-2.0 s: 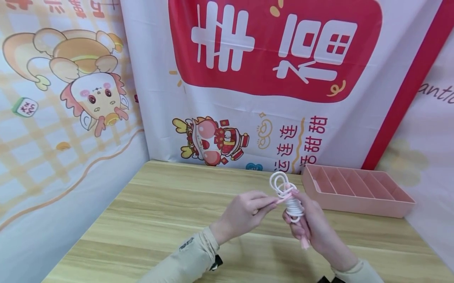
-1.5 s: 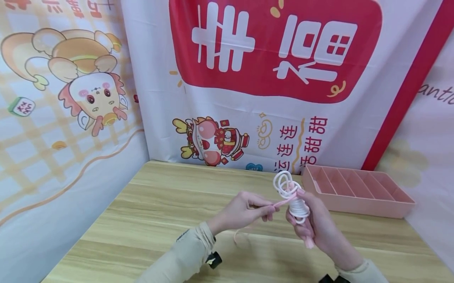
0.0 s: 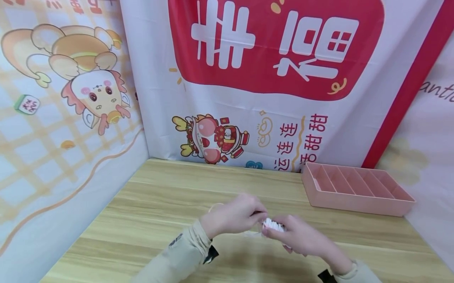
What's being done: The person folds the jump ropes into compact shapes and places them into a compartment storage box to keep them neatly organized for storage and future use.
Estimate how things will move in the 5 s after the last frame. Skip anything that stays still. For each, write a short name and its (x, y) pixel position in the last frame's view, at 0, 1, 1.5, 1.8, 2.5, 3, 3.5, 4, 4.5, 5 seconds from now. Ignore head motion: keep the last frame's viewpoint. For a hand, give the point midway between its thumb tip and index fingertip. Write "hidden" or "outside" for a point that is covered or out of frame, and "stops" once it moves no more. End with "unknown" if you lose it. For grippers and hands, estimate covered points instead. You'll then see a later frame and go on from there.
pink and white jump rope: (273, 226) (291, 211) (297, 210) (296, 210) (293, 214) (288, 219) (289, 217) (289, 219) (289, 219) (295, 215)
left hand: (263, 220) (273, 201) (273, 204) (268, 204) (270, 200) (257, 191) (261, 190) (260, 190) (256, 186) (263, 194)
right hand: (262, 232) (278, 202) (284, 200) (285, 200) (281, 204) (276, 211) (277, 209) (279, 213) (279, 213) (284, 208)

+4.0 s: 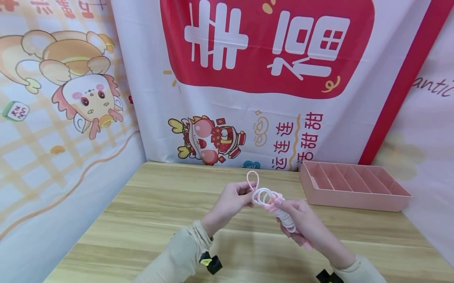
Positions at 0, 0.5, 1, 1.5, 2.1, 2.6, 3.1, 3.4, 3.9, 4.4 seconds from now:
pink and white jump rope: (284, 217) (284, 216) (290, 212) (288, 212) (288, 212) (288, 211) (287, 211) (287, 211) (293, 207) (299, 199)
left hand: (255, 189) (251, 185) (258, 192) (256, 193) (257, 188) (261, 190) (263, 192) (267, 196) (267, 194) (267, 200)
right hand: (273, 211) (274, 211) (279, 206) (277, 206) (277, 207) (278, 206) (277, 206) (278, 206) (282, 201) (290, 192)

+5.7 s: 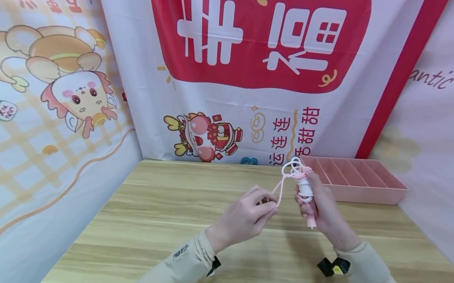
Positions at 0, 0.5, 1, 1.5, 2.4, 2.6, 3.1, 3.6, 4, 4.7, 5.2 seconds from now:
pink and white jump rope: (304, 187) (302, 189) (302, 188) (298, 187) (286, 188) (291, 185) (293, 185) (295, 189) (300, 189) (315, 186) (319, 185)
left hand: (274, 211) (278, 226) (281, 234) (276, 215) (262, 197) (250, 185) (242, 186) (238, 180) (234, 181) (221, 183) (217, 186)
right hand: (298, 180) (296, 181) (296, 179) (289, 178) (277, 186) (282, 186) (285, 188) (287, 193) (293, 192) (308, 188) (312, 187)

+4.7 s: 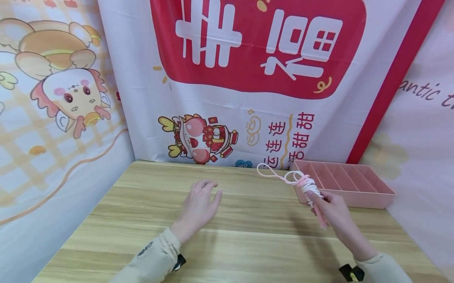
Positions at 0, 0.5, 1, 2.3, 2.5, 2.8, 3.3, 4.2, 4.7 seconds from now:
pink and white jump rope: (310, 190) (314, 190) (330, 185) (316, 173) (315, 172) (314, 170) (311, 167) (309, 165) (304, 169)
left hand: (218, 187) (214, 189) (214, 190) (214, 192) (214, 193) (214, 193) (214, 193) stops
right hand: (303, 192) (307, 191) (322, 187) (317, 179) (314, 176) (315, 171) (312, 170) (306, 167) (303, 172)

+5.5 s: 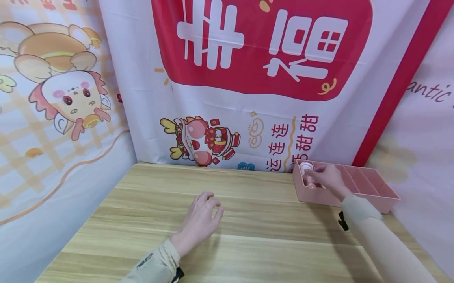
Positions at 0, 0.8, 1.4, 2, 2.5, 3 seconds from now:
right hand: (304, 173) (306, 177) (304, 179) (304, 180) (304, 185) unknown

